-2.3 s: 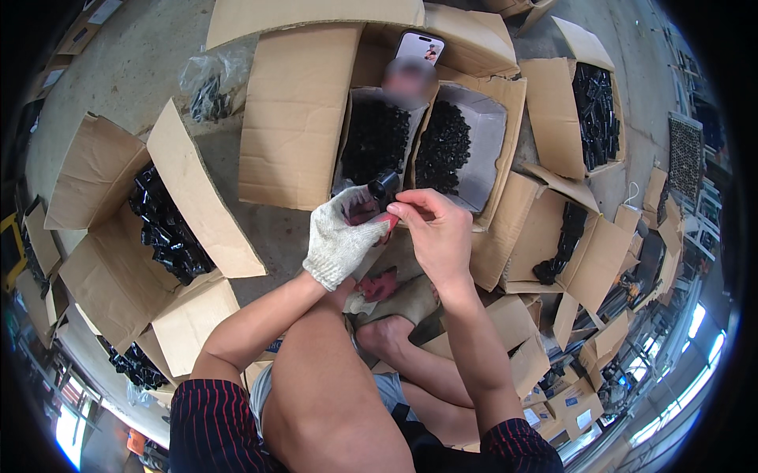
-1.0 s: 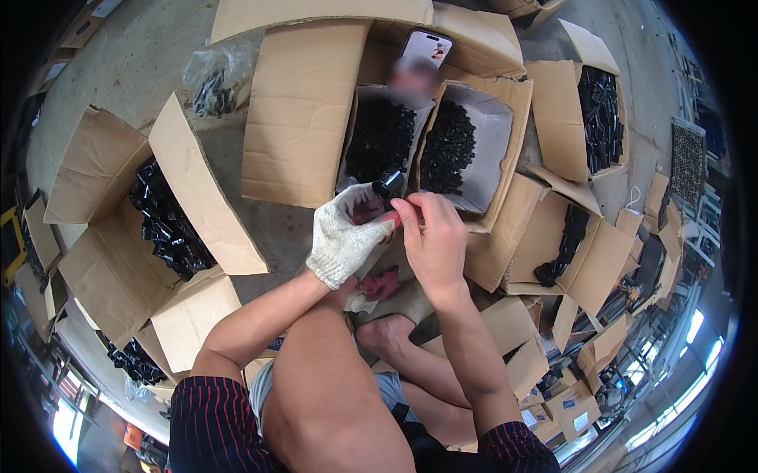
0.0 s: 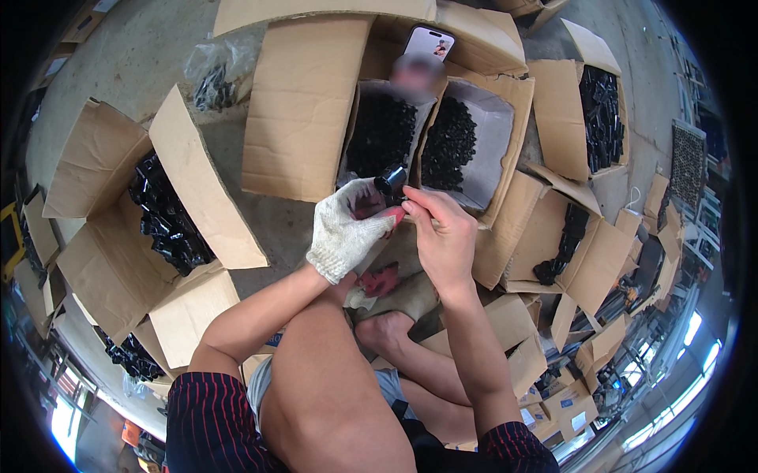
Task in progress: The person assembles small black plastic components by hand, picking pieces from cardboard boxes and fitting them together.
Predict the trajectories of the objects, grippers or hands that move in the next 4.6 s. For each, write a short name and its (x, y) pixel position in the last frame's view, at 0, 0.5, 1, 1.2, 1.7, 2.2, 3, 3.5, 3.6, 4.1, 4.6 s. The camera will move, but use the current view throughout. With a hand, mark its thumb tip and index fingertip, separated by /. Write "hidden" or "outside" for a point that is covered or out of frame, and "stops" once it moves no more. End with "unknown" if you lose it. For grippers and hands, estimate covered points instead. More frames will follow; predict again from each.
black plastic clamp: (391, 183) (390, 183) (390, 184) (390, 184) (392, 183) (389, 188) (379, 189) (116, 198) (117, 213) hidden hidden
black plastic clamp: hidden hidden hidden hidden hidden hidden (594, 218) (576, 217) (575, 216) (574, 214) (433, 228)
left hand: (398, 212)/(381, 196) (399, 211)/(382, 193) (398, 211)/(381, 196) (396, 212)/(379, 197) (397, 213)/(378, 193) (391, 215)/(377, 190) (385, 216)/(376, 193) (128, 212)/(124, 195) (128, 217)/(122, 208) (172, 186)/(134, 174) (417, 251)/(418, 211)
right hand: (408, 203)/(410, 190) (407, 203)/(412, 196) (407, 202)/(411, 195) (404, 200)/(413, 200) (405, 197)/(417, 209) (400, 208)/(412, 210) (405, 206)/(418, 219) (566, 222)/(575, 223) (564, 221)/(575, 221) (566, 218)/(574, 218) (437, 236)/(433, 215)

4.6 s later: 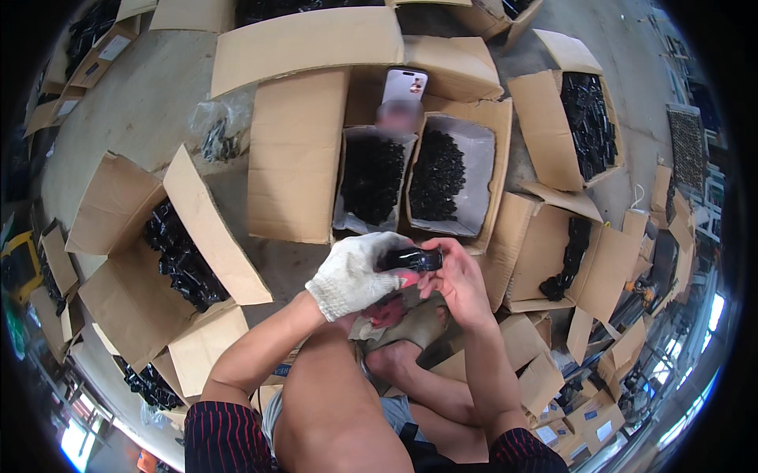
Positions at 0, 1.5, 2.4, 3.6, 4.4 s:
black plastic clamp: (413, 259) (386, 260) (368, 264) (347, 260) (339, 242)
left hand: (409, 281)/(408, 244) (384, 299)/(389, 239) (380, 292)/(380, 229) (358, 291)/(347, 239) (355, 265)/(336, 216)
right hand: (426, 266)/(423, 246) (397, 269)/(402, 237) (403, 263)/(413, 235) (367, 192)/(368, 183) (383, 241)/(383, 235)

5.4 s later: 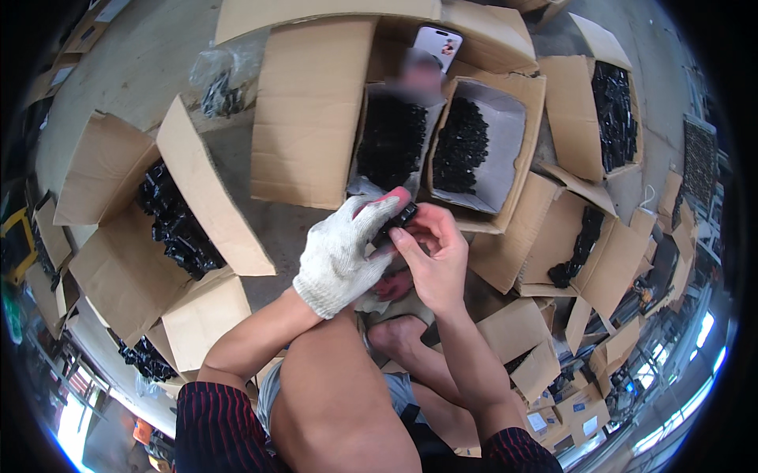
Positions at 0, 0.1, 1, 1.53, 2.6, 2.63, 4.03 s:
black plastic clamp: (397, 220) (401, 209) (402, 191) (409, 197) stops
left hand: (389, 246)/(393, 191) (392, 244)/(388, 184) (400, 219)/(393, 201) (412, 226)/(392, 197) stops
right hand: (395, 232)/(408, 210) (406, 226)/(421, 202) (454, 158)/(458, 152) (419, 220)/(424, 213) (419, 210)/(429, 207) (419, 210)/(429, 208) (424, 214)/(431, 205)

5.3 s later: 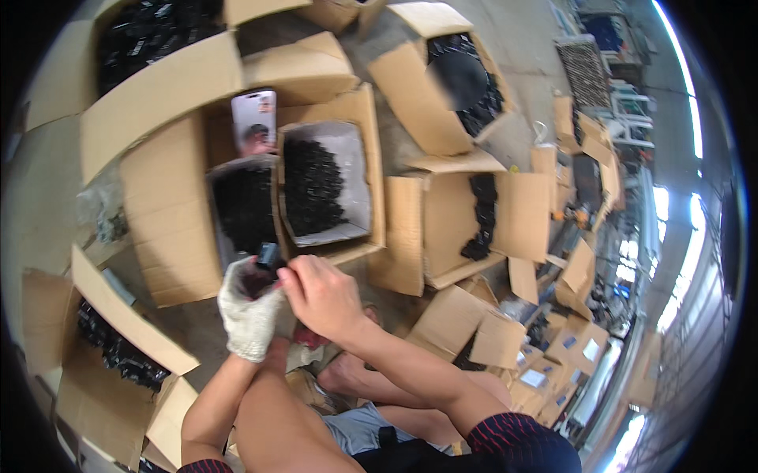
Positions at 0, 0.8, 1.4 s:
left hand: (283, 282)/(260, 261) (281, 276)/(261, 258) (266, 286)/(247, 267)
right hand: (284, 273)/(300, 275) (278, 269)/(295, 266) (356, 238)/(351, 245)

